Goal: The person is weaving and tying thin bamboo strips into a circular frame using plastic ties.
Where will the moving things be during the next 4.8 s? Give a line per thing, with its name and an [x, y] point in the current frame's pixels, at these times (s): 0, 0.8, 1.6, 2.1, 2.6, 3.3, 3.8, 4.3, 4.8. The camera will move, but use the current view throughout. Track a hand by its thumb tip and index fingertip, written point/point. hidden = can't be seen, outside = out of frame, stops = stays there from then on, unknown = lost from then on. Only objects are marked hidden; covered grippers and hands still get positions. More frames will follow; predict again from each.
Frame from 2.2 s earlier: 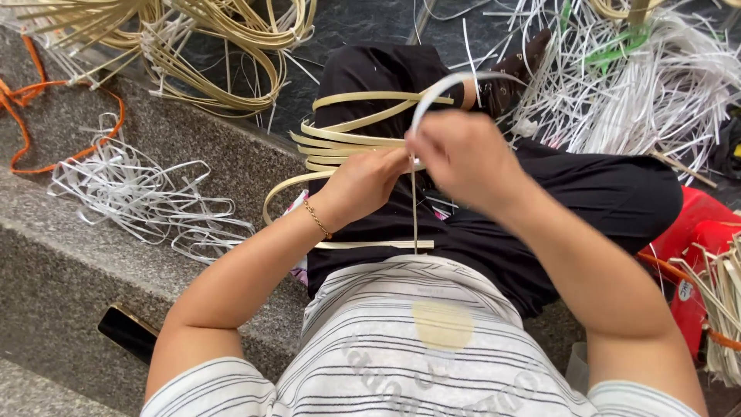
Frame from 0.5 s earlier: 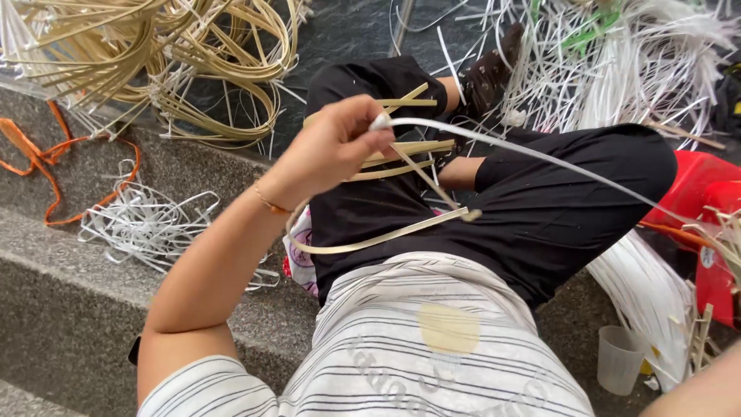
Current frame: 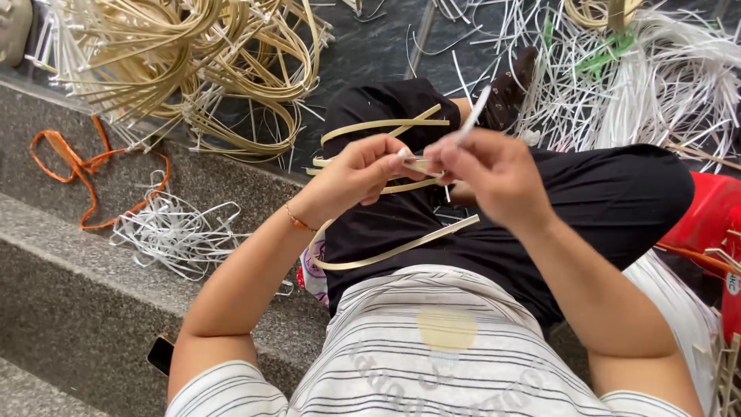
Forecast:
curved bamboo frame with crossbar: [336, 232] [288, 199] [375, 217] [338, 218] [353, 214] [376, 212] [378, 213] [380, 210] [380, 197]
long white plastic tie strip: [469, 122] [535, 193] [515, 214] [467, 219] [429, 194] [413, 218] [419, 224] [417, 223] [410, 219]
left hand: [399, 153]/[409, 161] [341, 120]/[329, 128] [397, 212]/[405, 183] [387, 172]/[378, 169] [393, 198]/[380, 189] [403, 206]/[404, 195] [410, 205]/[408, 196] [408, 207]/[408, 196] [392, 186]/[391, 177]
right hand: [441, 160]/[428, 157] [733, 314]/[707, 323] [415, 182]/[419, 192] [412, 209]/[426, 208] [434, 200]/[426, 204] [416, 235]/[399, 237] [424, 251]/[423, 258] [418, 251]/[403, 258] [423, 243]/[424, 267]

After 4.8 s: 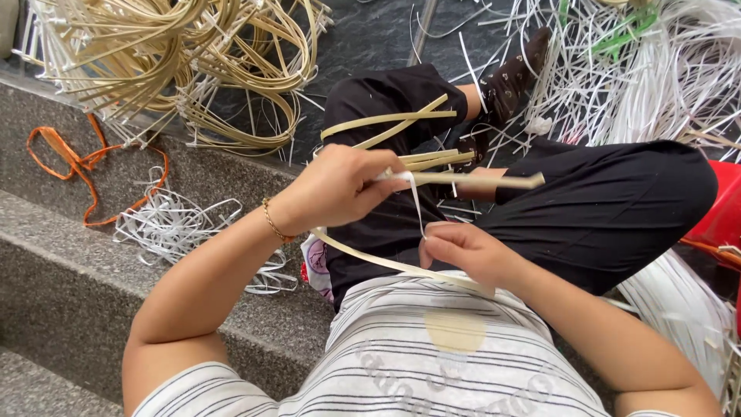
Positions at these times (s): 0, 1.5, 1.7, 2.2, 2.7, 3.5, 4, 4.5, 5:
curved bamboo frame with crossbar: [388, 197] [373, 209] [349, 214] [381, 215] [325, 206] [414, 200] [416, 209] [410, 207] [448, 253]
long white plastic tie strip: [419, 218] [428, 223] [489, 229] [524, 232] [534, 186] [490, 258] [451, 231] [443, 220] [478, 254]
left hand: [401, 186]/[400, 175] [405, 199]/[401, 194] [396, 193]/[405, 184] [420, 194]/[397, 195] [384, 143]/[369, 151] [405, 207]/[399, 198] [410, 215]/[401, 205] [399, 209]/[401, 198] [427, 253]/[430, 236]
right hand: [433, 243]/[434, 267] [442, 228]/[437, 235] [424, 244]/[420, 237] [435, 243]/[427, 234] [726, 255]/[714, 249] [465, 221]/[456, 207] [445, 231]/[446, 223] [451, 223]/[452, 224] [423, 226]/[420, 245]

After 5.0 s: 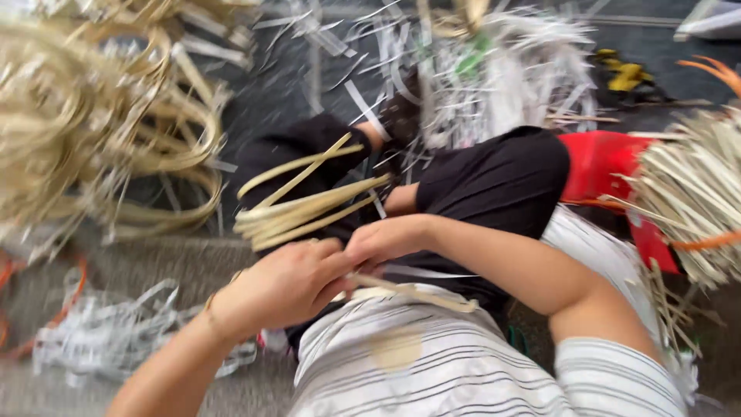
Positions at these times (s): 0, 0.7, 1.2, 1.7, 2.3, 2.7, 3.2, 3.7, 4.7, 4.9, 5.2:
curved bamboo frame with crossbar: [370, 281] [302, 257] [310, 259] [311, 266] [299, 266] [299, 268] [293, 265] [288, 267] [292, 277] stops
long white plastic tie strip: [411, 271] [363, 243] [425, 208] [363, 225] [432, 218] [431, 233] [439, 228] [432, 224] [387, 266] [432, 249] [385, 275]
left hand: [351, 288]/[351, 270] [344, 230]/[339, 229] [333, 239]/[327, 239] [350, 261]/[341, 255] [342, 250]/[332, 247] [352, 256]/[338, 253] [351, 250]/[335, 252] [343, 249]/[329, 255] [370, 285]/[345, 284] [361, 284]/[347, 288] [359, 263]/[348, 267]
right hand: [353, 262]/[358, 279] [370, 257]/[379, 252] [368, 202]/[369, 212] [364, 221]/[364, 223] [374, 204]/[377, 208] [369, 207]/[367, 213] [366, 209]/[366, 212] [383, 214]/[376, 222] [385, 252]/[379, 262] [385, 252]/[394, 265] [395, 293]/[389, 296]

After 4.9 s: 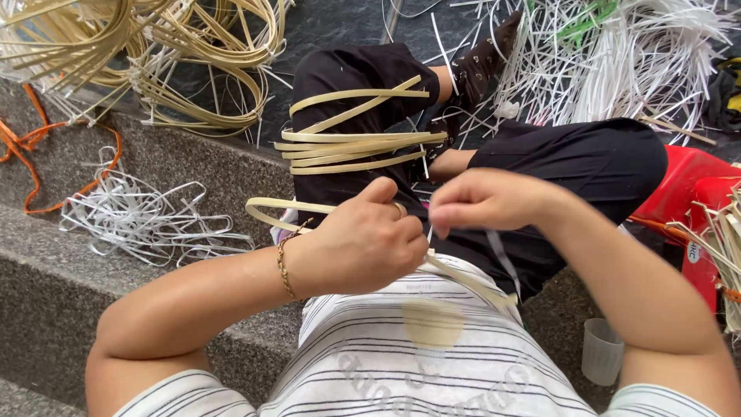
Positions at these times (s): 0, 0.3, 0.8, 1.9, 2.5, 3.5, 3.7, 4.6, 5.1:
curved bamboo frame with crossbar: [342, 226] [340, 221] [321, 195] [325, 208] [331, 214] [315, 186] [322, 186] [317, 191] [305, 186]
long white plastic tie strip: [492, 237] [431, 249] [428, 232] [437, 242] [508, 226] [427, 224] [495, 196] [513, 224] [454, 218]
left hand: [413, 252]/[396, 251] [417, 230]/[404, 231] [399, 190]/[424, 172] [415, 223]/[414, 221] [431, 250]/[423, 230] [412, 206]/[409, 203] [423, 216]/[410, 213] [418, 227]/[401, 222] [418, 212]/[401, 210]
right hand: [440, 225]/[443, 240] [438, 270]/[428, 271] [429, 260]/[438, 284] [442, 262]/[433, 258] [453, 214]/[444, 233] [441, 254]/[424, 248] [450, 175]/[439, 177] [450, 195]/[439, 192] [463, 219]/[441, 209]

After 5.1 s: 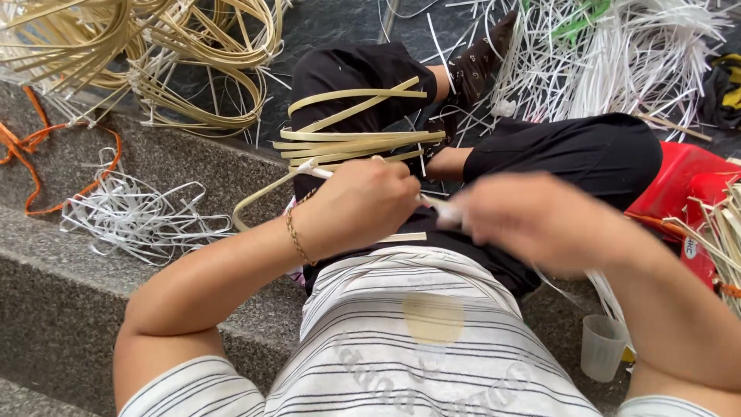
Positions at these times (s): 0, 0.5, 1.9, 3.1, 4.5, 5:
long white plastic tie strip: [457, 214] [433, 232] [513, 229] [481, 270] [563, 226] [481, 253]
left hand: [421, 208]/[404, 206] [419, 201]/[412, 199] [422, 214]/[409, 212] [429, 263]/[415, 246] [426, 225]/[422, 217] [428, 222]/[422, 212]
right hand: [466, 215]/[443, 205] [447, 246]/[441, 248] [439, 250]/[425, 248] [449, 238]/[444, 249] [441, 222]/[427, 225] [440, 224]/[434, 228]

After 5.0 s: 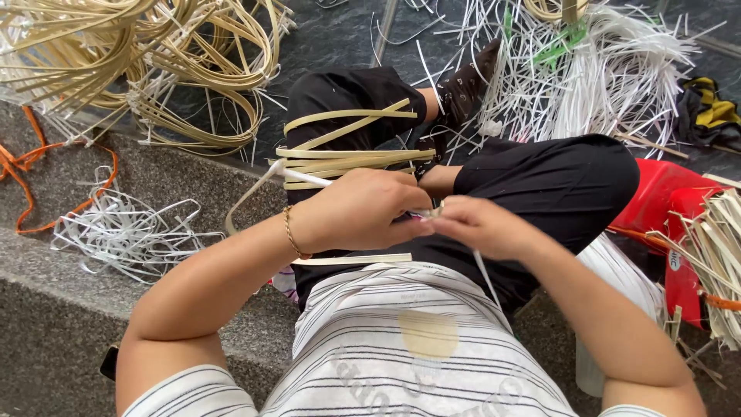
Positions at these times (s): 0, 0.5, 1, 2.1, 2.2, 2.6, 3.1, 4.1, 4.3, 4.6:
curved bamboo frame with crossbar: [301, 185] [305, 193] [296, 181] [262, 181] [271, 180] [262, 174] [319, 199] [306, 203] stops
long white plastic tie strip: [477, 255] [483, 222] [463, 210] [368, 47] [397, 49] [417, 71] [434, 57] [425, 84] [405, 72] [403, 72]
left hand: [423, 224]/[417, 214] [418, 245]/[407, 234] [429, 219]/[417, 211] [388, 147]/[388, 146] [398, 163]/[400, 163] [376, 114]/[378, 112] [389, 157]/[397, 149] [386, 176]/[394, 158] stops
right hand: [436, 226]/[430, 231] [454, 200]/[462, 216] [447, 175]/[447, 182] [428, 166]/[420, 178] [423, 135]/[411, 138] [427, 187]/[425, 194] [409, 188]/[388, 182] [400, 185]/[386, 184] [401, 184]/[384, 179] [400, 186]/[383, 178]

